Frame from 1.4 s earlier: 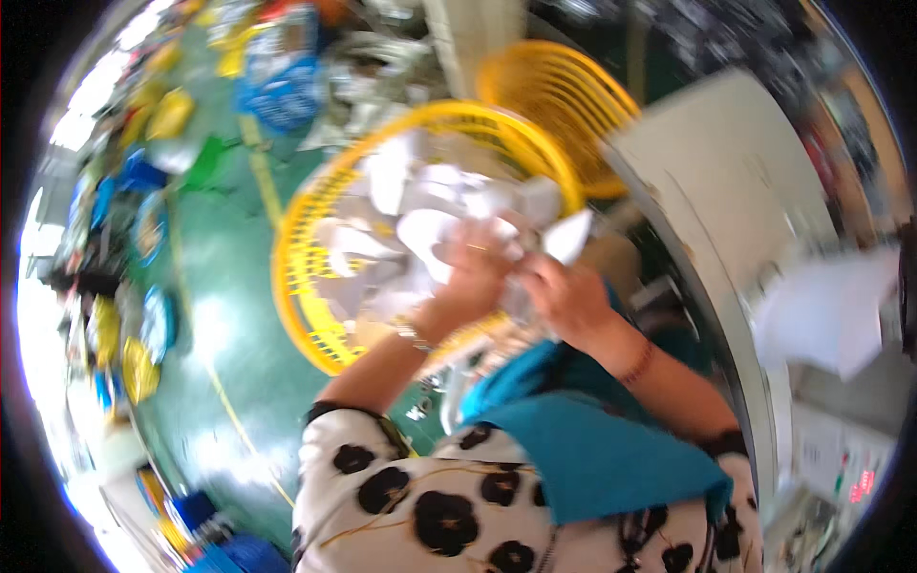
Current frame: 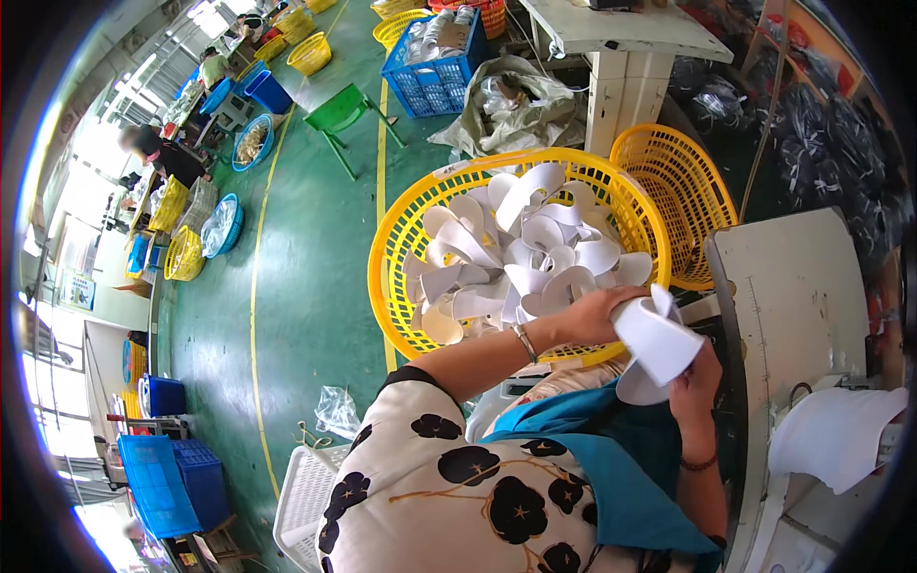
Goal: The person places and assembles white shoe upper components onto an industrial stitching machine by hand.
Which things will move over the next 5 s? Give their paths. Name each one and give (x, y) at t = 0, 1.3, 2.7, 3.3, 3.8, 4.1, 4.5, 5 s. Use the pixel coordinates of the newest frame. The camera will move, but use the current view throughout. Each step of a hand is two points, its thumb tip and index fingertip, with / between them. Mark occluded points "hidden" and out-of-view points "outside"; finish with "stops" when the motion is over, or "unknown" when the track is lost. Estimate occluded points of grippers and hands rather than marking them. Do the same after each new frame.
white shoe upper: (656, 344) (705, 404) (851, 436) hidden hidden hidden hidden hidden
left hand: (629, 335)/(649, 300) (556, 298)/(557, 283) (854, 450)/(859, 445) unknown
right hand: (675, 359)/(677, 344) (727, 403)/(732, 386) (803, 463)/(832, 438) unknown

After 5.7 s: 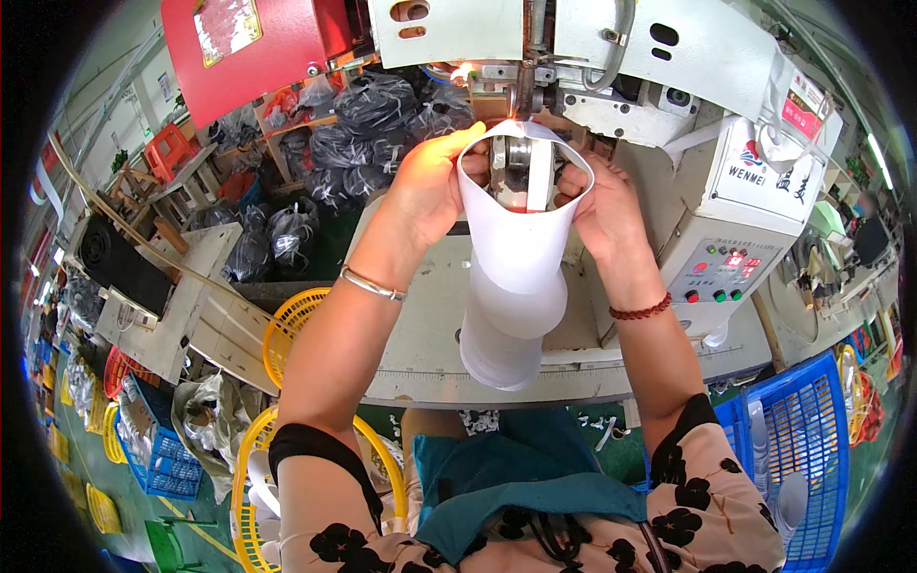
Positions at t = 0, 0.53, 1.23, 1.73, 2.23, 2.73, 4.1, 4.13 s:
white shoe upper: (521, 229) (514, 255) (557, 251) (543, 242) (539, 249) stops
white shoe upper: hidden hidden hidden (337, 450) (352, 457) (358, 423) (507, 257) (517, 246)
left hand: (477, 121)/(491, 139) (459, 157)/(486, 165) (491, 171)/(494, 179) (376, 415)/(373, 402) (364, 495)/(340, 482) (353, 478)/(337, 451) (477, 216)/(495, 213) (475, 194)/(492, 194)
right hand: (576, 147)/(568, 150) (556, 171)/(542, 174) (594, 171)/(583, 158) (598, 264)/(598, 241) (474, 447)/(460, 444) (402, 470)/(388, 444) (593, 233)/(568, 237) (612, 210)/(587, 225)

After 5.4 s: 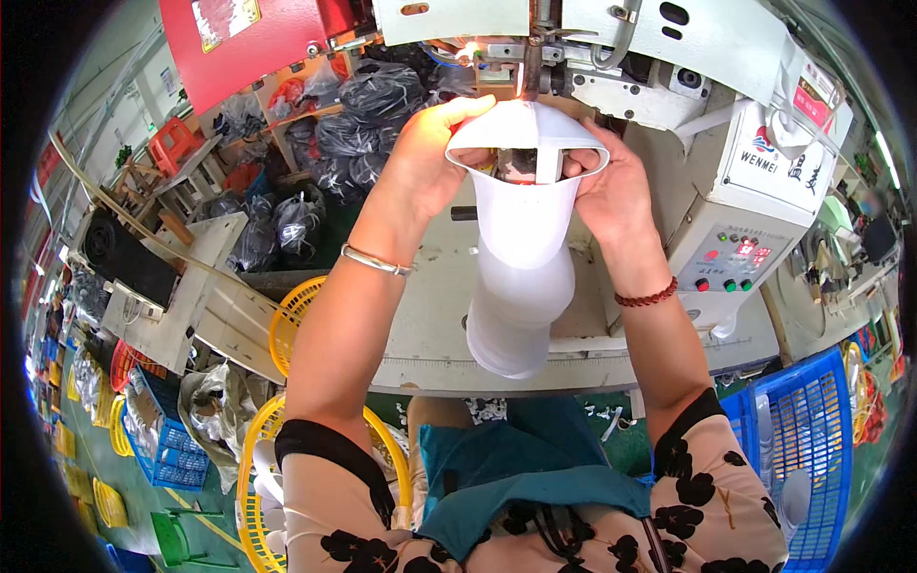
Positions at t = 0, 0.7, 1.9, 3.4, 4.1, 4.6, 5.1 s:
white shoe upper: (524, 201) (525, 212) (519, 260) (521, 295) stops
white shoe upper: hidden hidden hidden (273, 480) (474, 320) (527, 211) (529, 201)
left hand: (481, 97)/(498, 110) (479, 100)/(503, 107) (467, 311)/(469, 292) (275, 492)/(288, 482) (404, 294)/(470, 308) (483, 118)/(497, 134) (477, 105)/(489, 122)
right hand: (590, 125)/(566, 116) (594, 127)/(582, 136) (590, 209)/(582, 194) (451, 452)/(443, 450) (558, 304)/(538, 284) (602, 139)/(588, 140) (596, 122)/(587, 120)

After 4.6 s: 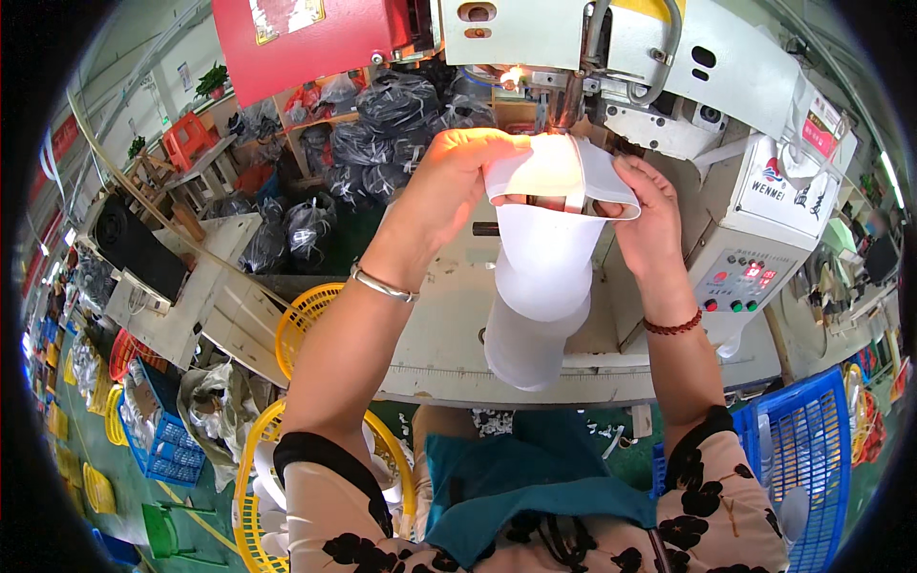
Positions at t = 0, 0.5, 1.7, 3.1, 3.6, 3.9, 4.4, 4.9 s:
white shoe upper: (553, 229) (554, 220) (548, 233) (553, 247) (531, 254) (528, 268) (522, 274) (515, 289)
left hand: (517, 139)/(530, 154) (509, 125)/(520, 142) (503, 126)/(508, 140) (516, 152)/(518, 142) (489, 180)/(504, 181) (487, 184)/(503, 186) (471, 206)/(481, 203) (487, 230)/(481, 216)
right hand: (625, 164)/(612, 165) (619, 147)/(610, 145) (610, 154)/(596, 152) (586, 167)/(573, 172) (572, 186)/(564, 202) (581, 217)/(580, 206) (570, 288)/(581, 251) (575, 357)/(578, 335)

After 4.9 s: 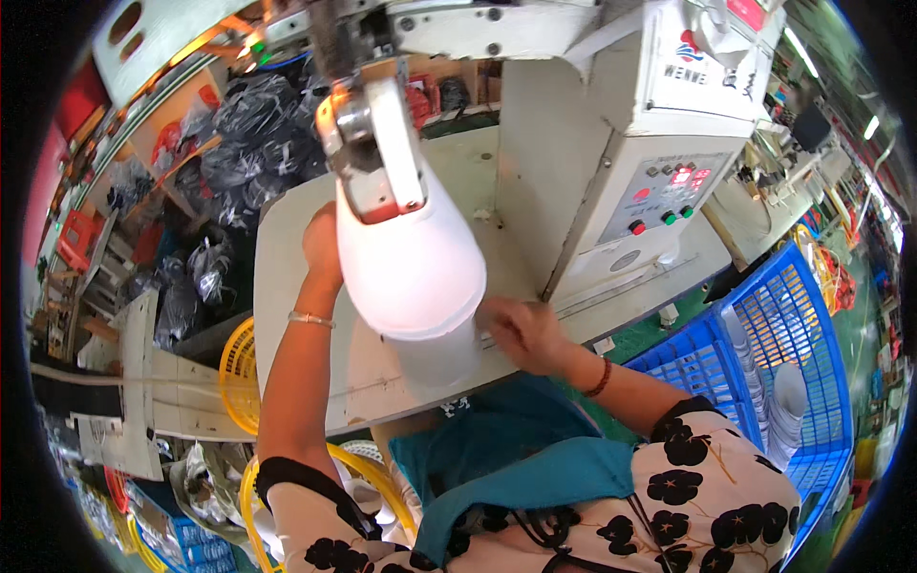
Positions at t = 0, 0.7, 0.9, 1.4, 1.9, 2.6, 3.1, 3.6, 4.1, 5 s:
white shoe upper: (411, 265) (337, 292) (352, 285) (364, 275) (395, 258) (371, 262) (363, 268) (367, 279) (376, 298) (385, 300)
left hand: (358, 215)/(349, 202) (544, 121)/(530, 99) (583, 120)/(572, 98) (441, 234)/(430, 216) (336, 265)/(361, 254) (293, 208)/(342, 195) (293, 220)/(333, 204) (284, 217)/(335, 209) (292, 219)/(341, 206) (284, 205)/(341, 183)
right hand: (496, 322)/(490, 300) (472, 348)/(458, 328) (477, 347)/(465, 326) (483, 344)/(475, 323) (491, 339)/(477, 323) (662, 245)/(630, 248) (661, 216)/(635, 242) (660, 223)/(633, 245) (649, 236)/(624, 254) (617, 262)/(598, 287)

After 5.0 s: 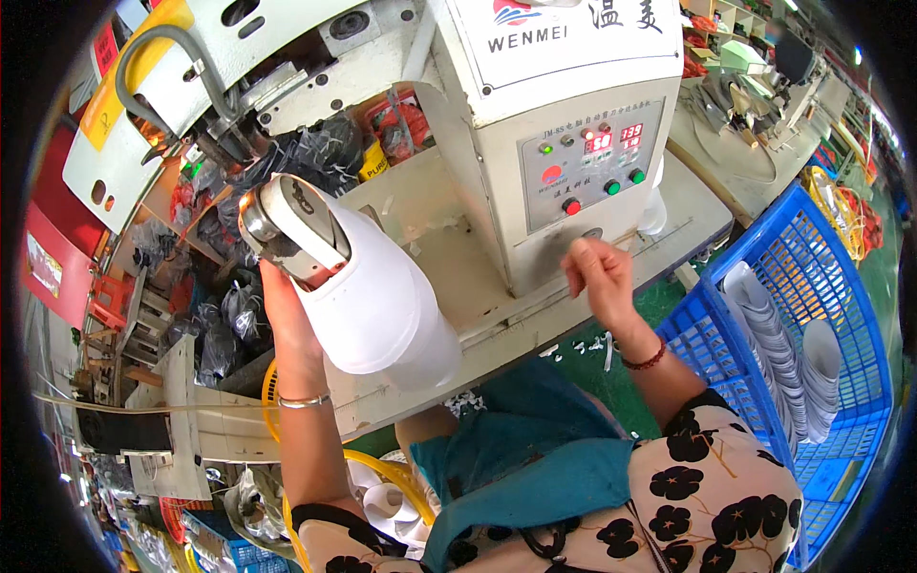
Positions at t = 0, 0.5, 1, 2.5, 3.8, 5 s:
white shoe upper: (361, 312) (372, 308) (380, 333) (403, 292) (371, 317) (357, 330)
stack of nested white shoe uppers: (415, 351) (415, 358) (423, 371) (415, 348) (404, 374) (410, 380)
left hand: (263, 249)/(308, 221) (294, 208)/(316, 195) (284, 227)/(328, 209) (304, 221)/(338, 191) (260, 254)/(297, 208) (308, 283)/(300, 224)
right hand: (578, 242)/(567, 270) (391, 265)/(392, 210) (403, 305)/(399, 239) (434, 232)/(424, 212) (385, 248)/(373, 264) (373, 286)/(352, 286)

